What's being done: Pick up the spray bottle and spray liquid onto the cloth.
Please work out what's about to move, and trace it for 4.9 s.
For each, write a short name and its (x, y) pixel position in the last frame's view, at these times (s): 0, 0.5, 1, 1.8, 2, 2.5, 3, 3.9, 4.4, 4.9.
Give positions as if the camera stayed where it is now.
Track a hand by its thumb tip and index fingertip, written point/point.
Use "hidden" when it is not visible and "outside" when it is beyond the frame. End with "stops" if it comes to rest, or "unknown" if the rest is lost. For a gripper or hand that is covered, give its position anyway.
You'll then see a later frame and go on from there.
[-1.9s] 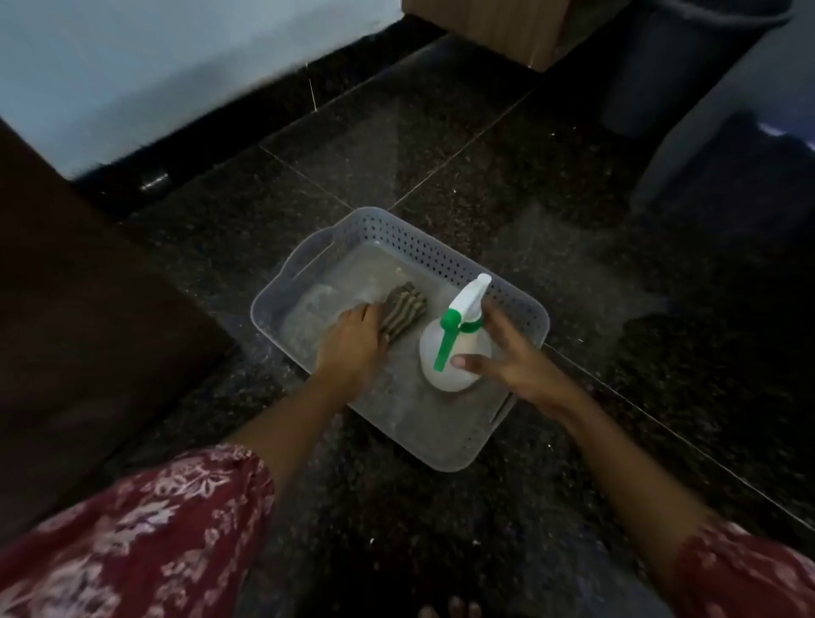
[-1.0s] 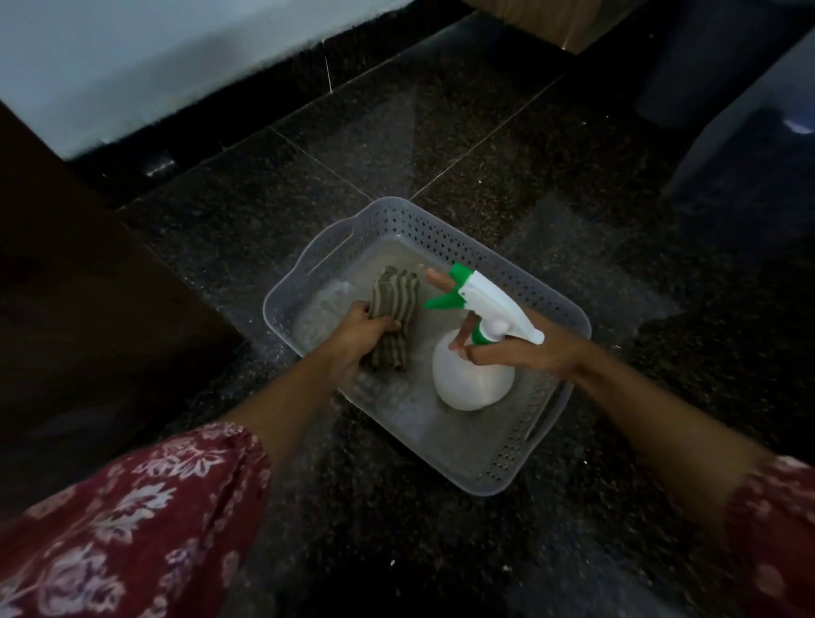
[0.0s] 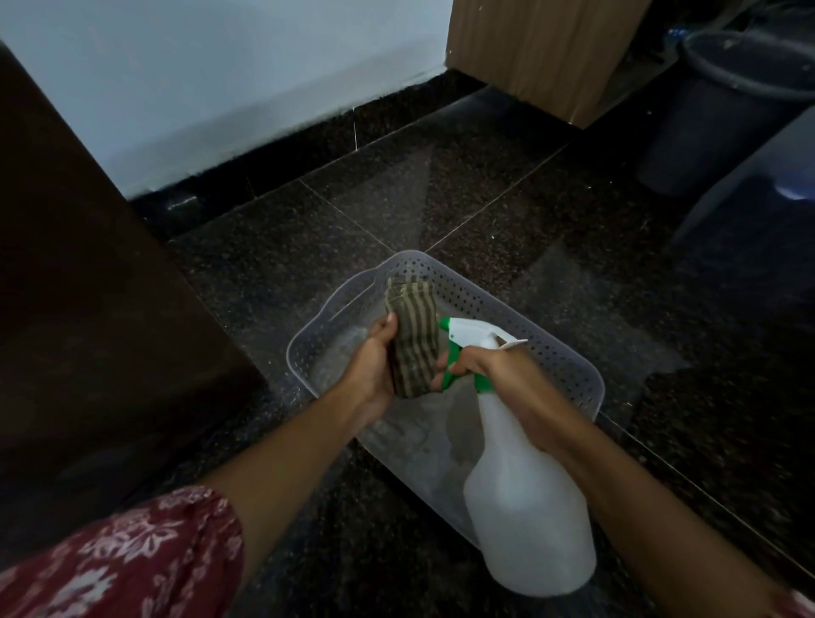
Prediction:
white spray bottle with green trigger: (518, 474) (529, 489) (544, 505) (536, 468) (532, 454) (535, 459) (541, 491) (498, 409) stops
green striped cloth: (414, 336) (422, 332) (423, 325) (432, 329) (436, 331) (438, 332) (436, 328) (421, 332) (414, 324) (220, 180)
left hand: (395, 316)/(417, 317) (402, 312)/(423, 314) (402, 306)/(427, 311) (414, 310)/(441, 316) (417, 310)/(441, 316) (421, 314)/(451, 324) (418, 308)/(445, 316) (405, 312)/(435, 320) (391, 294)/(417, 299) (181, 120)/(315, 156)
right hand: (450, 369)/(442, 374) (459, 376)/(450, 384) (473, 405)/(457, 403) (487, 364)/(481, 373) (482, 361)/(461, 361) (485, 366)/(477, 369) (468, 399)/(457, 393) (482, 356)/(483, 322) (540, 430)/(584, 351) (225, 190)/(181, 280)

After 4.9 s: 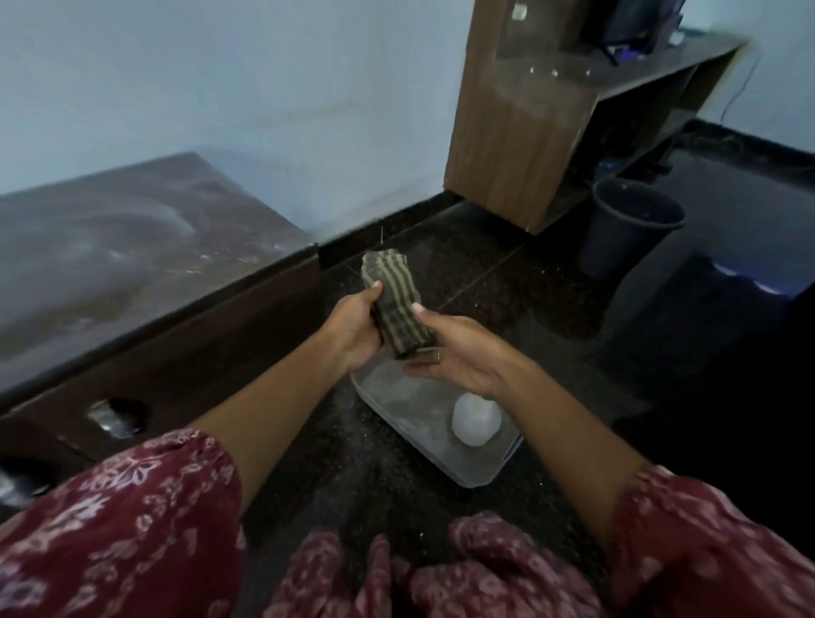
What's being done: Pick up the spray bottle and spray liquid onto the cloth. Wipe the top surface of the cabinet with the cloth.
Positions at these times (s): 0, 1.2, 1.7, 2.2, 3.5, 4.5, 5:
green striped cloth: (396, 302) outside outside outside outside outside outside
left hand: (384, 286)/(411, 291) outside outside outside outside outside outside
right hand: (409, 309)/(392, 326) outside outside outside outside outside outside

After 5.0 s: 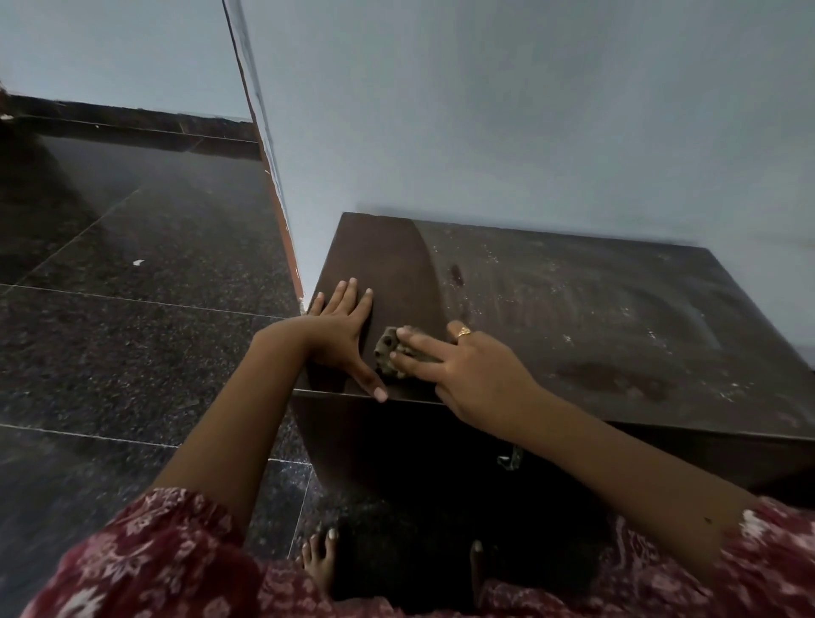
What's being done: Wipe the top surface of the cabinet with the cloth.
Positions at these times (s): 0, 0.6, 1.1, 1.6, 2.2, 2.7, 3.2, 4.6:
green striped cloth: (399, 353) (419, 312) (421, 214) (445, 296) (497, 374) (460, 246) (481, 248) (507, 230)
left hand: (383, 397)/(371, 285) (408, 386)/(392, 281) (410, 384)/(392, 281) (416, 387)/(398, 281) (462, 406)/(444, 292) (461, 400)/(444, 290) (464, 400)/(446, 289) (512, 385)/(491, 285)
right hand: (444, 394)/(404, 367) (456, 323)/(413, 305) (442, 223)/(415, 210) (473, 311)/(436, 283) (543, 394)/(498, 381) (485, 246)/(454, 234) (504, 258)/(478, 242) (533, 237)/(505, 224)

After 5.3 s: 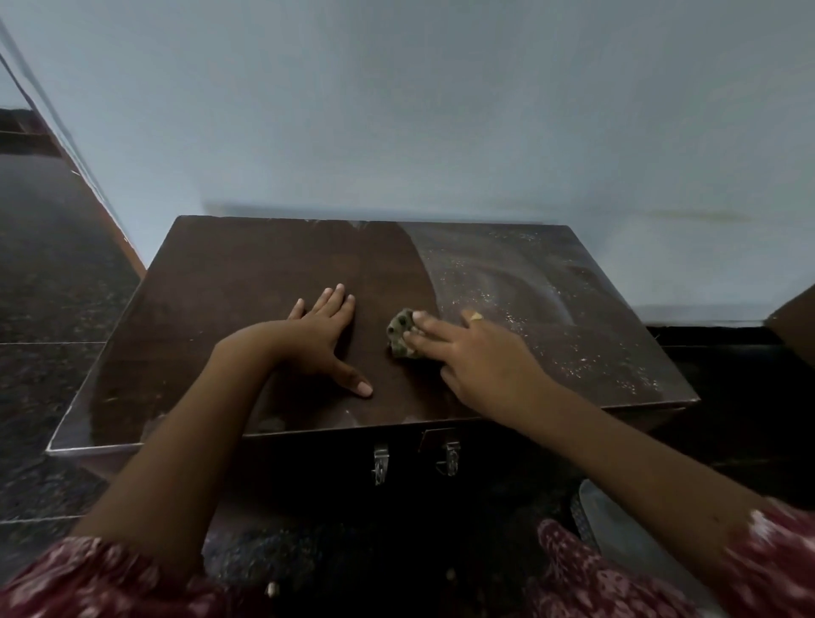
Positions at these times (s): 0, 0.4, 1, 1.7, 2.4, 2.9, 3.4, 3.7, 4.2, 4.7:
green striped cloth: (407, 334) (452, 396) (411, 247) (443, 288) (499, 361) (450, 223) (484, 269) (508, 339) (539, 364) (488, 237)
left hand: (371, 390)/(355, 292) (389, 401)/(359, 296) (397, 388)/(367, 286) (393, 394)/(374, 287) (457, 408)/(422, 296) (462, 402)/(427, 293) (465, 399)/(428, 294) (481, 404)/(444, 299) (506, 418)/(473, 306) (503, 413)/(475, 299)
right hand: (442, 368)/(401, 330) (500, 425)/(457, 409) (434, 248)/(405, 235) (468, 304)/(434, 278) (545, 392)/(505, 365) (473, 230)/(447, 219) (509, 287)/(480, 261) (537, 368)/(503, 324) (578, 398)/(538, 362) (510, 243)/(484, 230)

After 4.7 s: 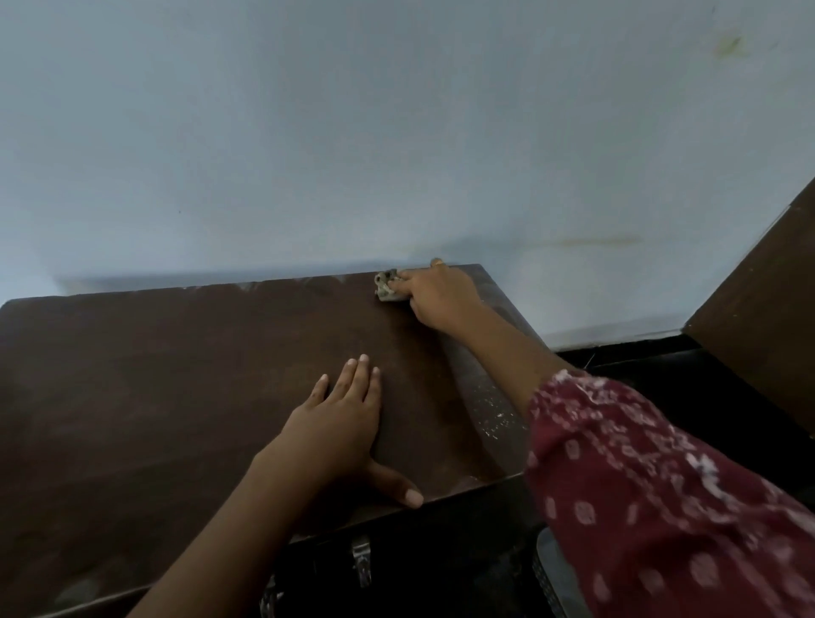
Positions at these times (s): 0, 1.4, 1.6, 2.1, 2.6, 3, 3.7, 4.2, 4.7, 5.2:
green striped cloth: (392, 285) (478, 367) (442, 310) (458, 256) (491, 267) (537, 322) (479, 359) (586, 385) (488, 309) (450, 305)
left hand: (415, 498)/(378, 359) (443, 389)/(404, 342) (447, 399)/(405, 336) (456, 405)/(409, 335) (474, 297)/(486, 257) (513, 357)/(557, 314) (496, 397)/(494, 350) (574, 421)/(596, 373) (488, 331)/(493, 299) (455, 330)/(460, 296)
right hand: (415, 290)/(389, 277) (506, 377)/(467, 346) (467, 318)/(437, 299) (461, 274)/(464, 257) (487, 301)/(483, 271) (546, 367)/(538, 319) (511, 418)/(492, 364) (599, 448)/(583, 389) (501, 339)/(495, 309) (469, 343)/(459, 320)

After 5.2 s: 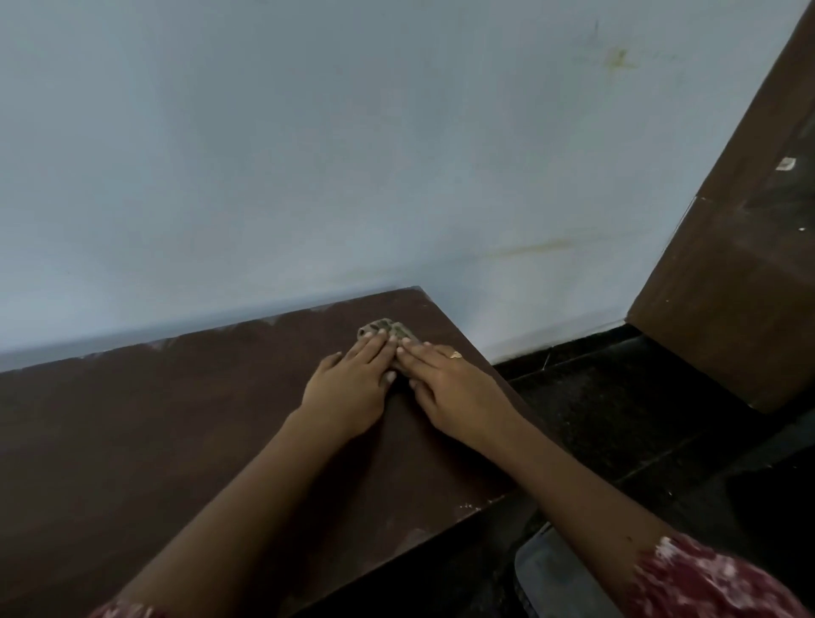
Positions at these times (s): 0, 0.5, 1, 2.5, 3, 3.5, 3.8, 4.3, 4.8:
green striped cloth: (386, 336) (400, 280) (329, 291) (152, 335) (385, 294) (489, 387) (330, 464) (445, 458) outside
left hand: (393, 364)/(396, 326) (404, 303)/(403, 276) (338, 320)/(333, 289) (161, 398)/(162, 353) (223, 427)/(214, 372) (238, 517)/(215, 416) outside/(217, 465) outside/(184, 498) outside
right hand: (408, 376)/(398, 351) (416, 304)/(407, 278) (347, 324)/(334, 295) (174, 369)/(156, 325) (400, 319)/(389, 284) (502, 433)/(489, 380) (361, 534)/(332, 453) (463, 518)/(437, 437) outside

